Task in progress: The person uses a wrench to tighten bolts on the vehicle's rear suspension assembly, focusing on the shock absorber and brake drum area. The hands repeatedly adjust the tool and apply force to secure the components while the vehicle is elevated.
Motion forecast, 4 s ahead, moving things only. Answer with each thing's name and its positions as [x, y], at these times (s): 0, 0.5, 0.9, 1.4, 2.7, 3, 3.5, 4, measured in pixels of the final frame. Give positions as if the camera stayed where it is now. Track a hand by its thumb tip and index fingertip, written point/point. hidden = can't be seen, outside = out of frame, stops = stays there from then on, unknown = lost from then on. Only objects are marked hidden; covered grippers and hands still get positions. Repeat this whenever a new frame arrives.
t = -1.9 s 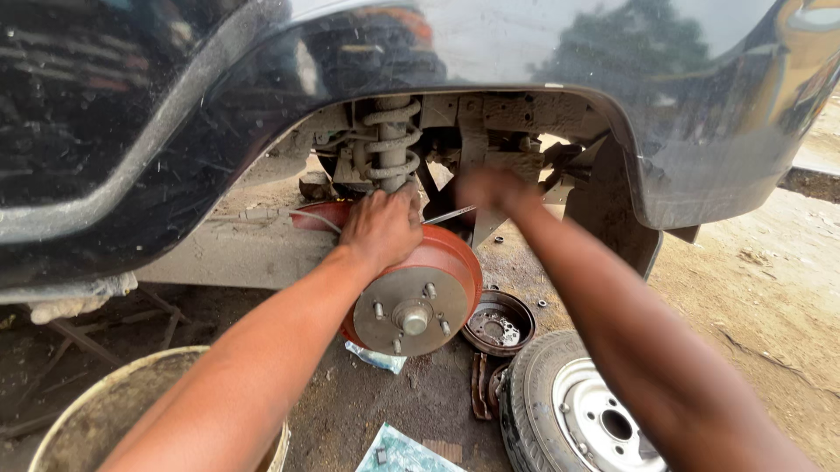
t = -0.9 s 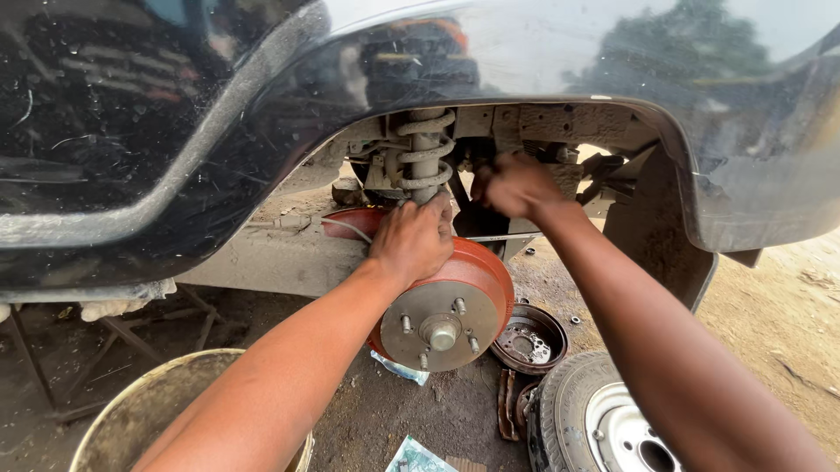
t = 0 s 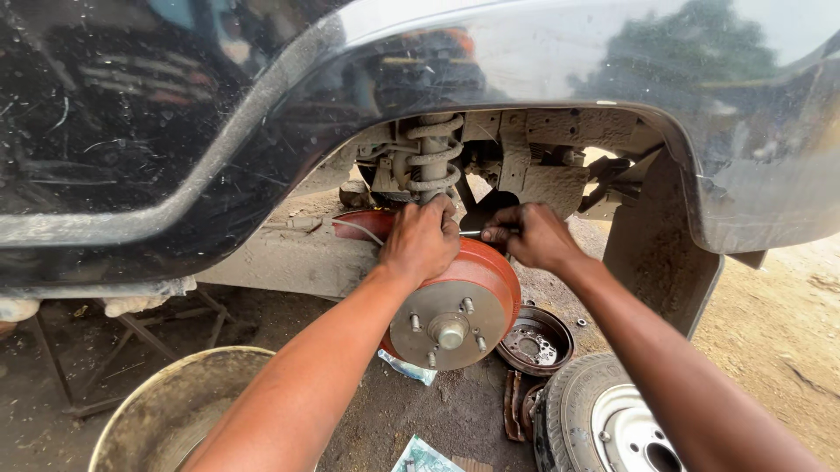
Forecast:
silver ring wrench: [488, 232] [493, 244] [483, 228] [501, 250] [489, 196] [489, 247] [489, 194] [486, 241]
left hand: [450, 224]/[450, 213] [446, 229]/[444, 226] [449, 233]/[442, 219] [448, 234]/[444, 233] [448, 232]/[441, 225] [445, 232]/[440, 230] [442, 230]/[442, 222] [444, 229]/[441, 234]
right hand: [488, 235]/[487, 230] [493, 249]/[484, 246] [484, 226]/[484, 225] [496, 256]/[485, 251] [492, 215]/[483, 219] [498, 252]/[483, 246] [497, 212]/[494, 218] [493, 243]/[488, 241]

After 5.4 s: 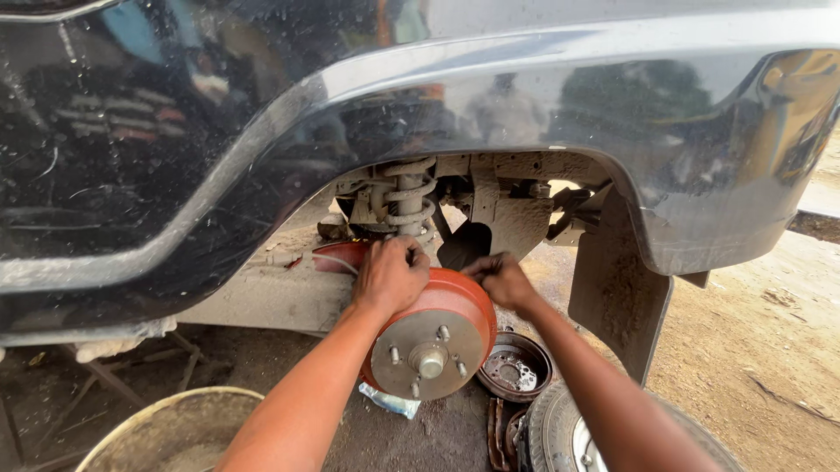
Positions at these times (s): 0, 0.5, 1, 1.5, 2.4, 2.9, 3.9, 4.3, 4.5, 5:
silver ring wrench: [470, 274] [468, 221] [464, 270] [471, 246] [468, 234] [467, 226] [478, 245] [463, 249] [456, 247] [451, 246]
left hand: [423, 256]/[418, 260] [421, 258]/[420, 259] [419, 258]/[420, 262] [420, 255]/[419, 257] [422, 257]/[421, 260] [415, 258]/[417, 261] [426, 250]/[418, 265] [404, 234]/[400, 244] stops
right hand: [476, 276]/[465, 273] [469, 243]/[458, 243] [475, 273]/[465, 272] [477, 252]/[471, 253] [481, 272]/[472, 276] [484, 240]/[467, 244] [491, 259]/[481, 244] [432, 265]/[437, 266] [435, 270]/[435, 272] [436, 265]/[439, 272]

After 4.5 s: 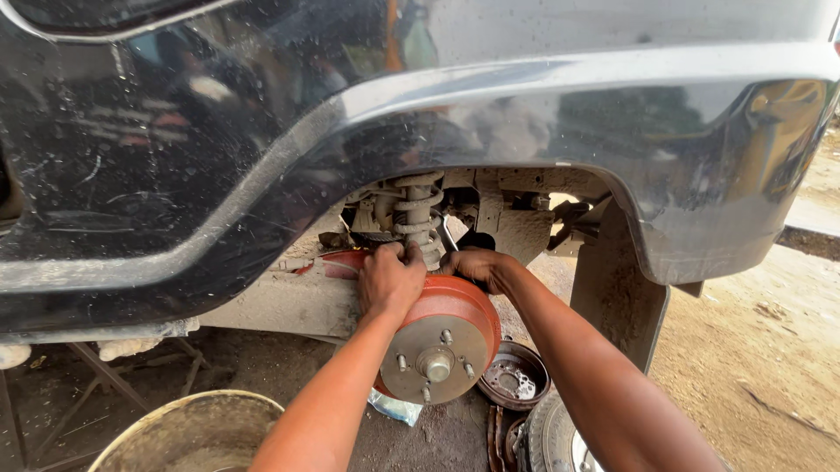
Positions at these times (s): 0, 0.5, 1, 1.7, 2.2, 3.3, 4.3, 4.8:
silver ring wrench: [461, 257] [455, 256] [444, 252] [479, 252] [459, 224] [475, 276] [472, 269] [466, 254]
left hand: [417, 242]/[402, 247] [418, 246]/[406, 252] [422, 243]/[402, 246] [432, 258]/[416, 257] [428, 261]/[417, 260] [430, 261]/[423, 267] stops
right hand: [441, 279]/[440, 281] [441, 274]/[444, 282] [435, 280]/[435, 284] [477, 258]/[475, 255] [457, 249]/[461, 255] [479, 279]/[464, 277] [481, 274]/[475, 268] [469, 260]/[461, 259]

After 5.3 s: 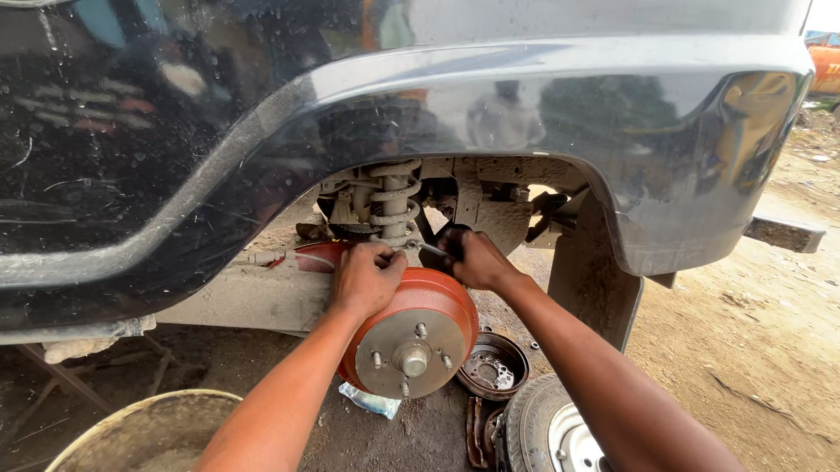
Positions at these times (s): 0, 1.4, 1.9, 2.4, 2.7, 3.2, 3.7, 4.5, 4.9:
silver ring wrench: [449, 256] [430, 256] [420, 249] [430, 243] [433, 244] [441, 249] [431, 245] [441, 242] [446, 244]
left hand: [404, 257]/[396, 263] [397, 260]/[385, 263] [397, 259]/[388, 267] [399, 260]/[386, 263] [400, 263]/[394, 265] [405, 257]/[400, 255] [397, 253]/[387, 251] [402, 244]/[390, 243] [396, 237]/[377, 232]
right hand: [451, 265]/[446, 253] [408, 271]/[407, 276] [418, 268]/[407, 260] [423, 253]/[414, 257] [420, 263]/[418, 264] [425, 266]/[426, 264] [420, 260]/[418, 260] [423, 254]/[421, 253] [427, 254]/[431, 258]

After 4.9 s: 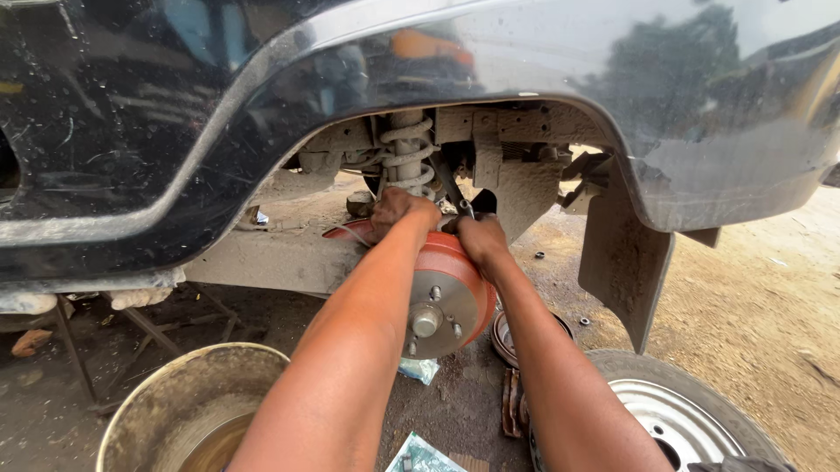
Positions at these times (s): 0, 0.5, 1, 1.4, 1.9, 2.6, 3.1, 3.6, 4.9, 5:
silver ring wrench: [471, 216] [464, 214] [461, 216] [461, 216] [449, 212] [445, 212] [454, 207] [460, 211] [438, 208] [437, 204]
left hand: [421, 211]/[401, 206] [416, 207]/[405, 206] [426, 216]/[401, 210] [416, 213]/[403, 211] [429, 217]/[415, 217] stops
right hand: [450, 226]/[457, 231] [449, 224]/[457, 226] [444, 227]/[457, 225] [446, 227]/[456, 228] [426, 233]/[436, 234] [434, 229]/[438, 229] [428, 222]/[437, 224] [441, 231]/[442, 231] [431, 230]/[429, 230] [426, 225]/[432, 228]

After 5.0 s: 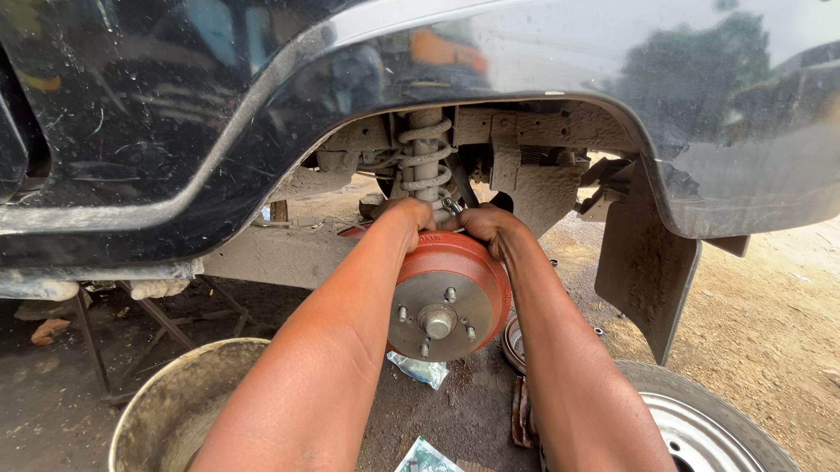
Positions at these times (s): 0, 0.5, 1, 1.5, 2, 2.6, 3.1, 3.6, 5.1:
silver ring wrench: [457, 208] [456, 212] [475, 212] [515, 250] [550, 264] [551, 258] [551, 257] [557, 271] [527, 265]
left hand: [435, 219]/[430, 220] [434, 227]/[431, 222] [432, 221]/[422, 218] [433, 222]/[421, 216] [445, 223]/[429, 219] [434, 208]/[437, 219] [454, 263]/[436, 224] stops
right hand: [444, 229]/[450, 233] [447, 233]/[446, 232] [462, 233]/[462, 232] [496, 209]/[485, 212] [533, 216]/[520, 221] [531, 219]/[522, 211] [521, 221]/[518, 220] [523, 230]/[522, 235] [496, 224]/[502, 234]

